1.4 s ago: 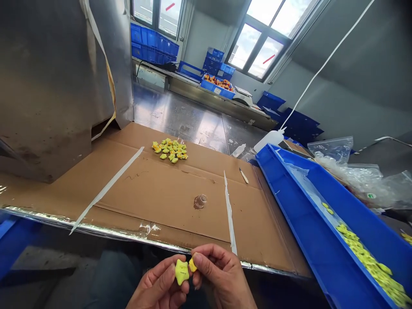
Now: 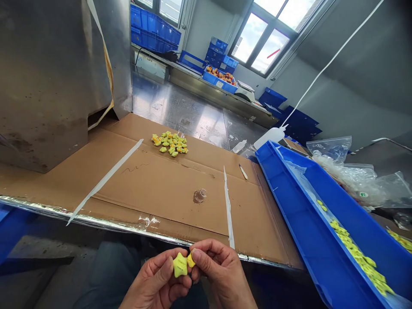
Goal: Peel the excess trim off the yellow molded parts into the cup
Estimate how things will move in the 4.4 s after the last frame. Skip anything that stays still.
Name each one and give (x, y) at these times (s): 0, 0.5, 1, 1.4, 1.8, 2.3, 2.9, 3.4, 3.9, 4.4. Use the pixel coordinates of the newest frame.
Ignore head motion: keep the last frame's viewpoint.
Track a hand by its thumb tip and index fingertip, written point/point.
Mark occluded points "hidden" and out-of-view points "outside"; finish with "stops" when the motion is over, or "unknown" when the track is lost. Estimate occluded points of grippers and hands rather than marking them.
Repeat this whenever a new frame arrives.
lime-yellow star-shaped molded part: (180, 265) (179, 271) (179, 240) (178, 240) (177, 241) (177, 241) (177, 241) (177, 241) (184, 244) (182, 251)
small golden-yellow molded piece: (191, 260) (190, 268) (211, 196) hidden hidden hidden hidden (211, 191) (205, 225) (186, 241)
left hand: (180, 257)/(188, 254) (182, 265)/(188, 259) (180, 238)/(179, 230) (177, 236)/(179, 230) (176, 235)/(179, 231) (175, 235)/(180, 232) (175, 236)/(179, 232) (175, 236)/(178, 232) (179, 236)/(184, 234) (177, 242)/(184, 240)
right hand: (193, 249)/(192, 252) (191, 261)/(191, 259) (213, 192)/(211, 193) (206, 188)/(204, 191) (205, 189)/(204, 193) (204, 190)/(204, 193) (203, 190)/(203, 193) (211, 185)/(212, 189) (206, 217)/(208, 221) (187, 236)/(189, 238)

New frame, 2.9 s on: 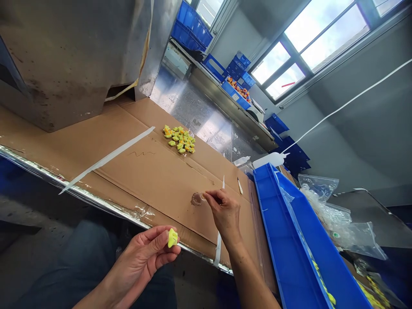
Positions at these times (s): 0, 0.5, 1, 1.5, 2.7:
lime-yellow star-shaped molded part: (173, 238) (172, 238) (181, 242) (179, 249) (177, 255)
small golden-yellow molded piece: hidden (215, 196) (210, 229) (188, 241) (183, 249)
left hand: (171, 232)/(175, 230) (173, 233)/(174, 229) (179, 234)/(182, 233) (177, 240)/(182, 238) (177, 245)/(180, 247)
right hand: (206, 193)/(204, 196) (217, 191)/(216, 195) (214, 221)/(213, 226) (191, 236)/(191, 238) (185, 246)/(183, 252)

